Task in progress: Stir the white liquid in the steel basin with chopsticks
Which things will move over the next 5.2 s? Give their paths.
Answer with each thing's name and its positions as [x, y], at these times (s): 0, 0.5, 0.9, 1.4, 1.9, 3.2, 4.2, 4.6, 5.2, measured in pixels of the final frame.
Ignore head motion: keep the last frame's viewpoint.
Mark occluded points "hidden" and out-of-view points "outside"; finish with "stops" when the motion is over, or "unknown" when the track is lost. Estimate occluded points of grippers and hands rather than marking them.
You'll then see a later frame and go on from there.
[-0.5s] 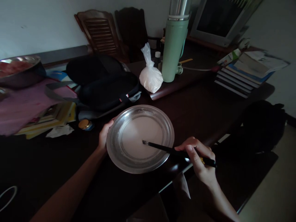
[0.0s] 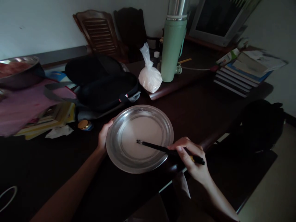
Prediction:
pair of black chopsticks: [171, 152] [173, 147] [174, 148] [179, 151] [175, 151] [170, 153] [175, 148] [177, 150] [174, 153]

